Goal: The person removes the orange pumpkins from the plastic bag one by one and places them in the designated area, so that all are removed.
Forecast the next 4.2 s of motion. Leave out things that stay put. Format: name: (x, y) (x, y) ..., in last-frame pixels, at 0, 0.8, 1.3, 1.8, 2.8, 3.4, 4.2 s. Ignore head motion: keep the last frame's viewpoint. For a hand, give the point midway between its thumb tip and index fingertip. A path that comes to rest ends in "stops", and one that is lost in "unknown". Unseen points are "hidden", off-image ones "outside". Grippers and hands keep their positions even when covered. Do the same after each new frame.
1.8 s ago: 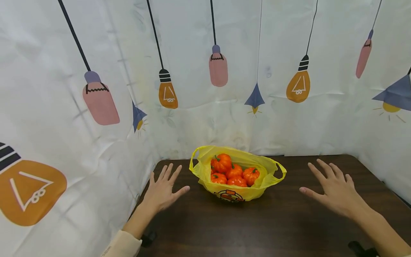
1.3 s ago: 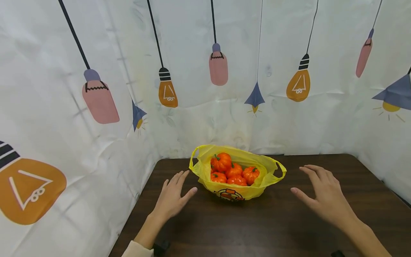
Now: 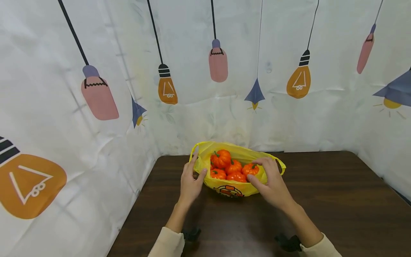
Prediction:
left hand: (195, 162) (197, 163) (197, 165) stops
right hand: (244, 171) (235, 162) (237, 173) (232, 180) (228, 183) (230, 184) (231, 179)

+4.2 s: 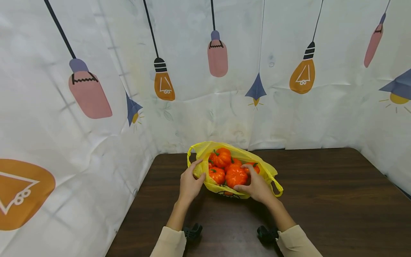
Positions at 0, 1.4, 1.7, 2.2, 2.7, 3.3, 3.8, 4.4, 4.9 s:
small orange pumpkin: (236, 178) (241, 166) (246, 163) (261, 153) (277, 148) (291, 148) (294, 156) (294, 164) (293, 162)
right hand: (231, 178) (237, 167) (242, 164) (260, 154) (278, 149) (292, 149) (295, 156) (294, 164) (294, 162)

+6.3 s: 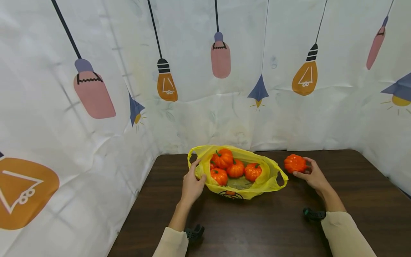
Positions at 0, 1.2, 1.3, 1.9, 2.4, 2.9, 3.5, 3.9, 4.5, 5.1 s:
small orange pumpkin: (295, 164) (287, 162) stops
right hand: (295, 166) (307, 166) (306, 163) (271, 157) (240, 162) (229, 164) (220, 158) (218, 158) (220, 161) (226, 164)

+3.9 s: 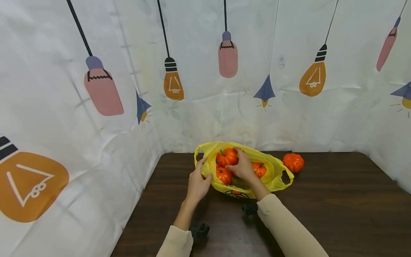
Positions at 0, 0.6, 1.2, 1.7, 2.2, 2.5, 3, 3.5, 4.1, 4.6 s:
small orange pumpkin: (227, 158) (228, 160) (234, 163) (239, 163) (243, 164) (245, 163) (258, 154) (283, 145) (305, 144) (312, 146)
right hand: (223, 157) (226, 160) (231, 163) (237, 164) (241, 164) (243, 163) (257, 155) (282, 147) (305, 146) (313, 148)

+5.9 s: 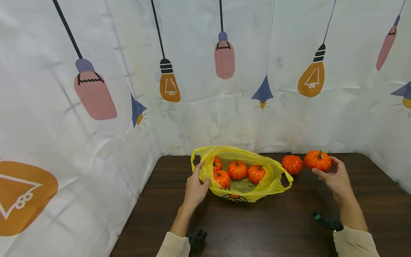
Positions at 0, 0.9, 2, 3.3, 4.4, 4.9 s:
small orange pumpkin: (317, 161) (318, 170) stops
right hand: (318, 164) (321, 174) (320, 172) (326, 155) (278, 153) (247, 166)

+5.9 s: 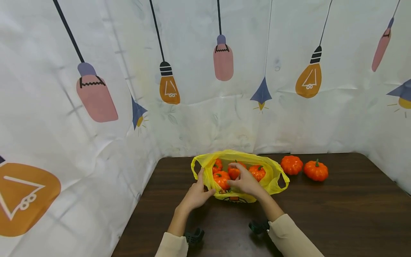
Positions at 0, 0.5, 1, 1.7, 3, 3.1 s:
small orange pumpkin: (222, 180) (222, 179) (222, 179) (222, 180) (229, 179) (230, 179)

